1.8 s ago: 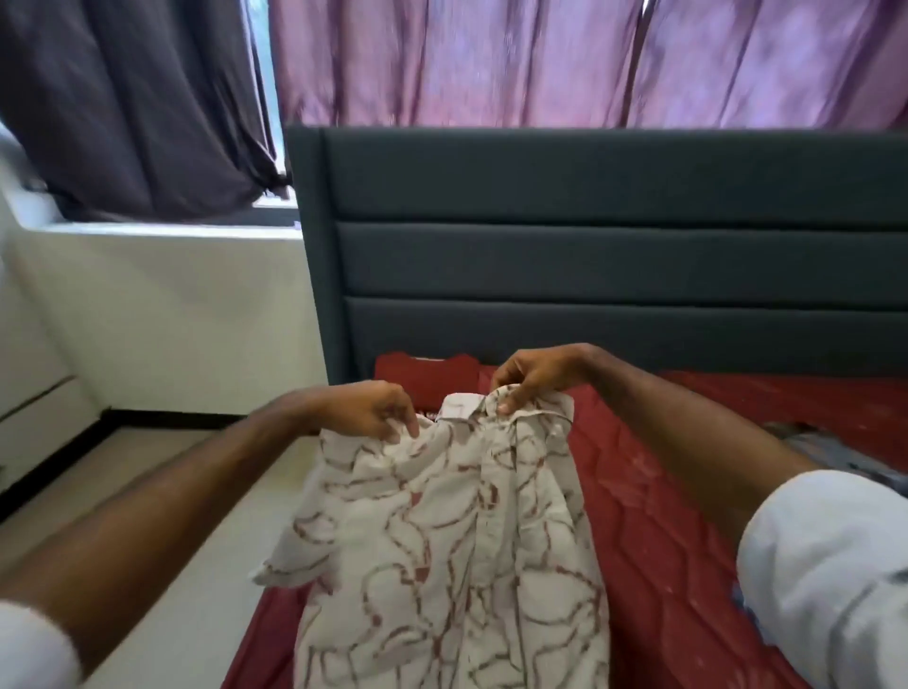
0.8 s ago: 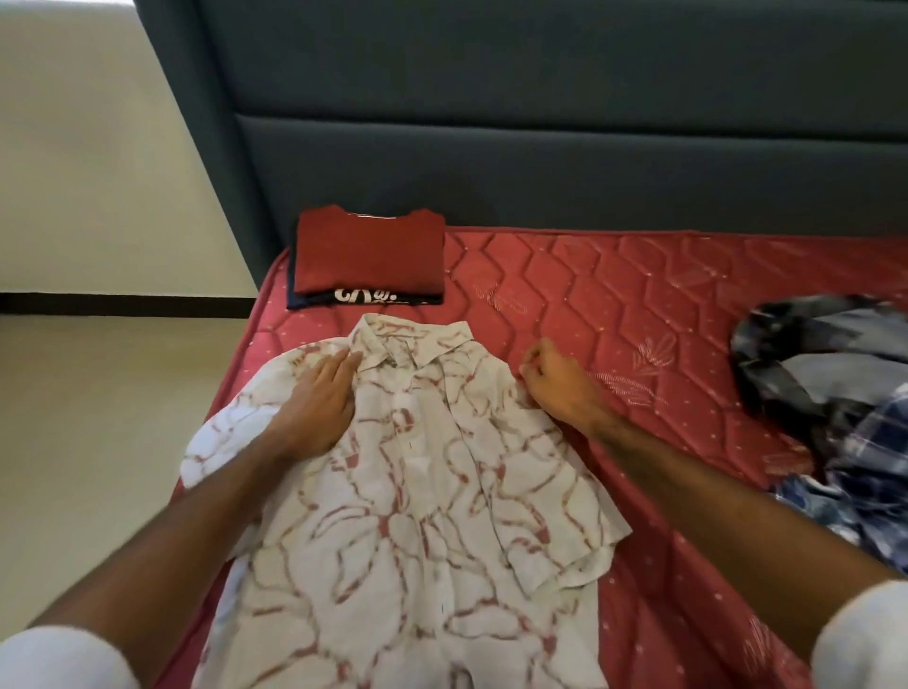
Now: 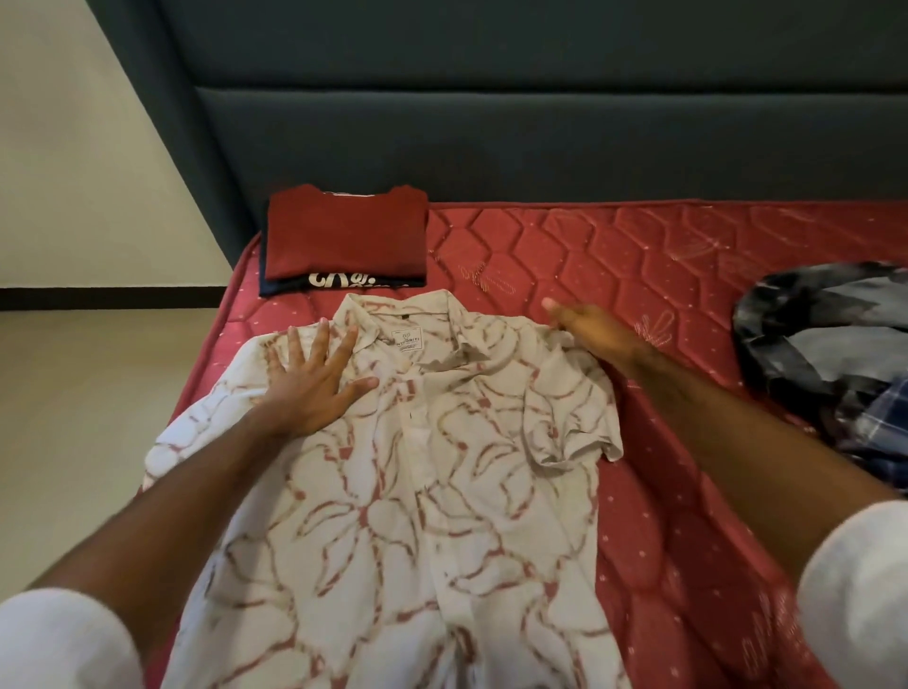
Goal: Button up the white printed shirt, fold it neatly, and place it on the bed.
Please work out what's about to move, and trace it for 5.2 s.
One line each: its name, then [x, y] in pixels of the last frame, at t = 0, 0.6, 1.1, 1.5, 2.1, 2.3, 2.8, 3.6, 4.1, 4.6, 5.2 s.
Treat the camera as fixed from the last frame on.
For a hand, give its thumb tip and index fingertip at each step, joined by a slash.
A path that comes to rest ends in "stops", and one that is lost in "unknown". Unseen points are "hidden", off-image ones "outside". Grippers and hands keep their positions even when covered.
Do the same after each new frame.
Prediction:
white printed short-sleeve shirt: [414, 504] [423, 487] [420, 565] [410, 597] [424, 633] [420, 624] [400, 575] [397, 682] outside [408, 634] outside
left hand: [374, 380]/[354, 329] [356, 363]/[344, 318] [448, 617]/[448, 571] outside outside outside outside outside outside outside outside
right hand: [542, 316]/[550, 339] [551, 319]/[576, 314] outside/[509, 630] outside/[562, 671] outside outside [629, 632]/[603, 596] outside outside outside/[703, 597] outside

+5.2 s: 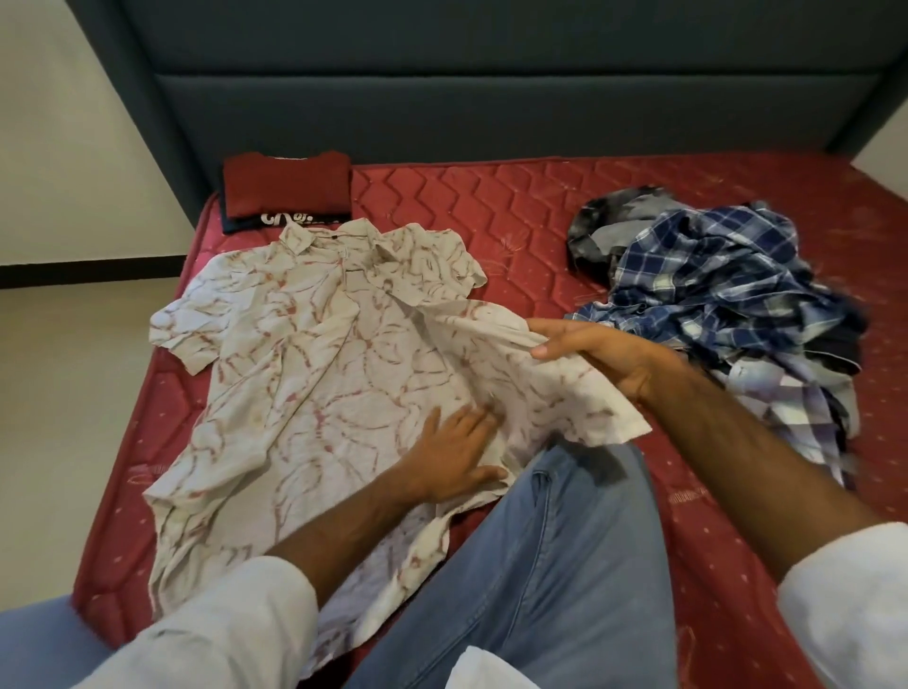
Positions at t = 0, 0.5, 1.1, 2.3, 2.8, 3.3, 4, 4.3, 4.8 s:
white printed short-sleeve shirt: [340, 398] [334, 395] [320, 409] [365, 380] [361, 372] [346, 355] [334, 354] [326, 348] [326, 341]
left hand: [511, 471]/[500, 413] [395, 467]/[405, 446] [362, 365]/[352, 340] [374, 299]/[375, 281] [261, 253]/[256, 246] [232, 216]/[221, 217] [387, 259]/[390, 248] [409, 269]/[406, 254] [411, 270]/[408, 252]
right hand: [531, 365]/[493, 346] [371, 414]/[370, 390] [463, 514]/[437, 448] [474, 278]/[486, 281] [438, 249]/[439, 244] [424, 215]/[422, 216] [450, 252]/[465, 254] [491, 226]/[494, 233] [511, 225]/[517, 236]

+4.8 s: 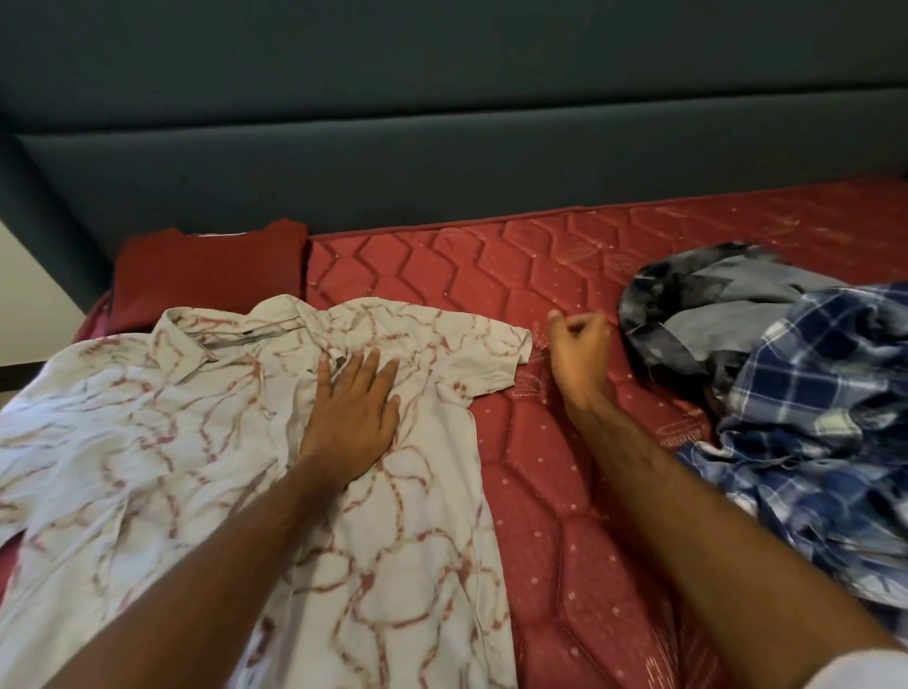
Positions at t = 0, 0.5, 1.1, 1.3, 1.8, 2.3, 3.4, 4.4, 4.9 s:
white printed short-sleeve shirt: [248, 547] [263, 550] outside outside outside outside outside outside outside
left hand: [392, 398]/[388, 363] [405, 405]/[413, 364] outside outside outside outside outside outside outside
right hand: [544, 318]/[553, 334] [549, 379]/[552, 375] outside outside outside outside outside outside outside

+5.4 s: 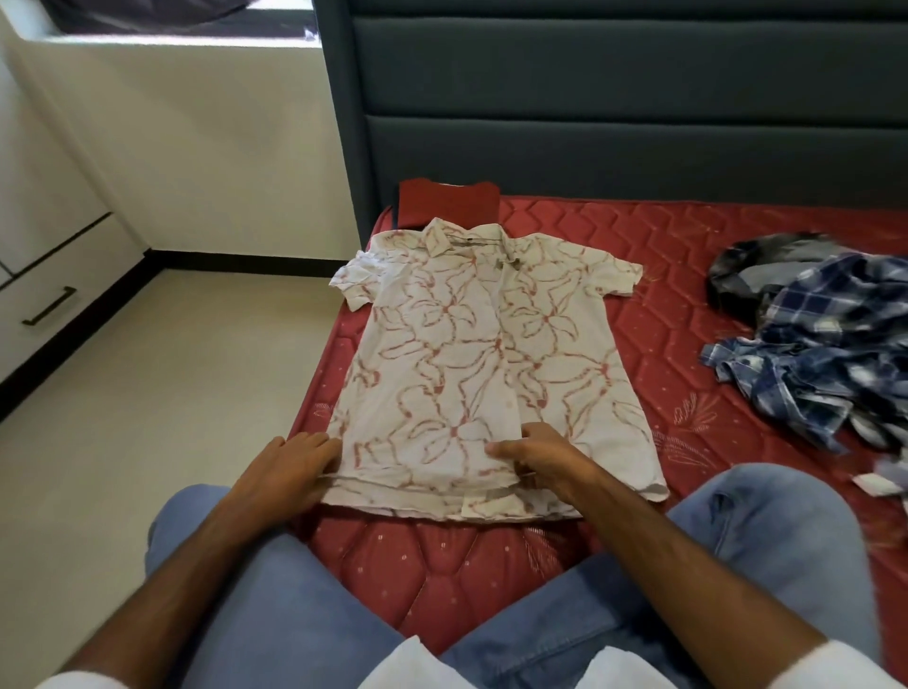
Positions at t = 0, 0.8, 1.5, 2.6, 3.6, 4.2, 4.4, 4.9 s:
left hand: [336, 479]/[331, 470] [314, 478]/[302, 479] [469, 425]/[477, 413] [476, 436]/[473, 432] [472, 433]/[470, 427] stops
right hand: [486, 452]/[493, 449] [467, 499]/[477, 494] [500, 439]/[477, 436] [495, 421]/[510, 427] [494, 427]/[498, 431] [485, 431]/[487, 435] [485, 430]/[487, 433] [492, 437]/[482, 434]

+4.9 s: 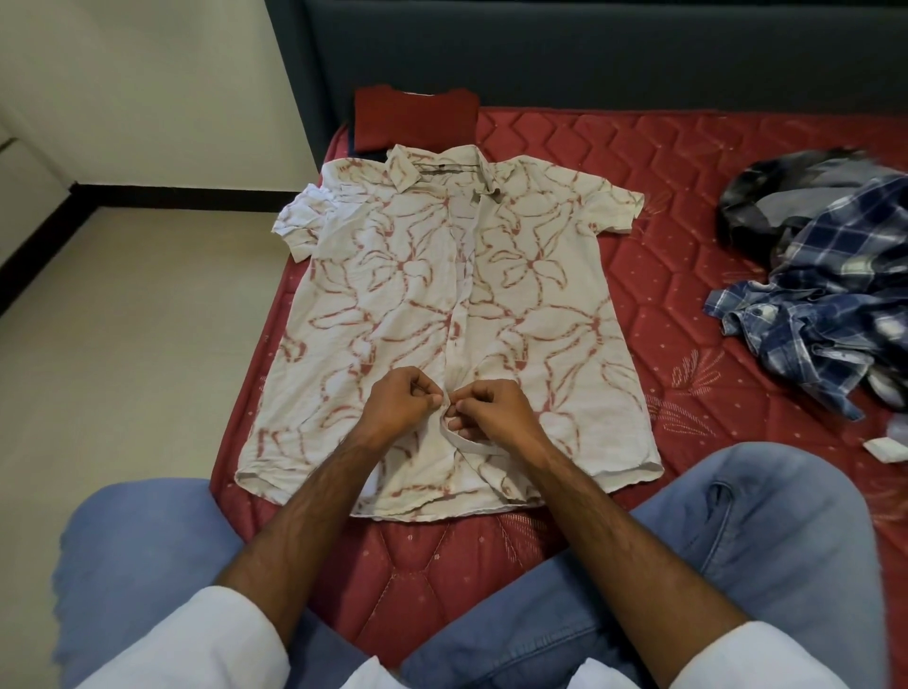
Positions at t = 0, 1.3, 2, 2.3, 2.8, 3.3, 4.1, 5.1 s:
white printed short-sleeve shirt: [454, 318] [456, 315] [456, 315] [455, 316] [451, 325] [454, 345] [450, 352] [450, 353]
left hand: [440, 401]/[438, 399] [431, 389]/[428, 387] [443, 404]/[424, 391] [429, 504]/[424, 467] [406, 522]/[411, 481] [383, 550]/[396, 546] [414, 381]/[441, 359] [447, 380]/[446, 379]
right hand: [465, 408]/[452, 405] [451, 400]/[452, 406] [454, 395]/[458, 404] [472, 474]/[464, 447] [493, 532]/[466, 478] [507, 531]/[448, 513] [430, 382]/[463, 369] [460, 378]/[462, 382]

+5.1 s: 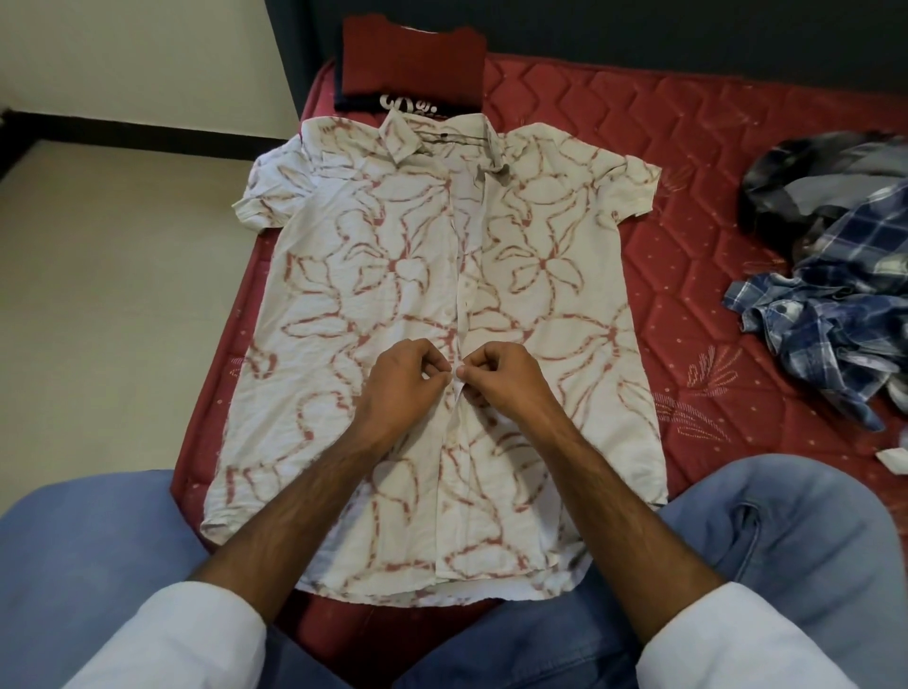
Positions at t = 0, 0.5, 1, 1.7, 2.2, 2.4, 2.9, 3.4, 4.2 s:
left hand: [447, 372]/[445, 370] [447, 367]/[445, 366] [441, 362]/[441, 365] [438, 366]/[424, 351] [438, 369]/[423, 355] [439, 370]/[424, 356] [441, 364]/[428, 348] [413, 317]/[438, 297] [452, 317]/[443, 308]
right hand: [461, 369]/[464, 374] [459, 370]/[459, 371] [464, 370]/[453, 373] [447, 369]/[456, 373] [451, 371]/[459, 371] [450, 374]/[457, 373] [450, 369]/[457, 373] [435, 318]/[466, 309] [466, 305]/[471, 312]

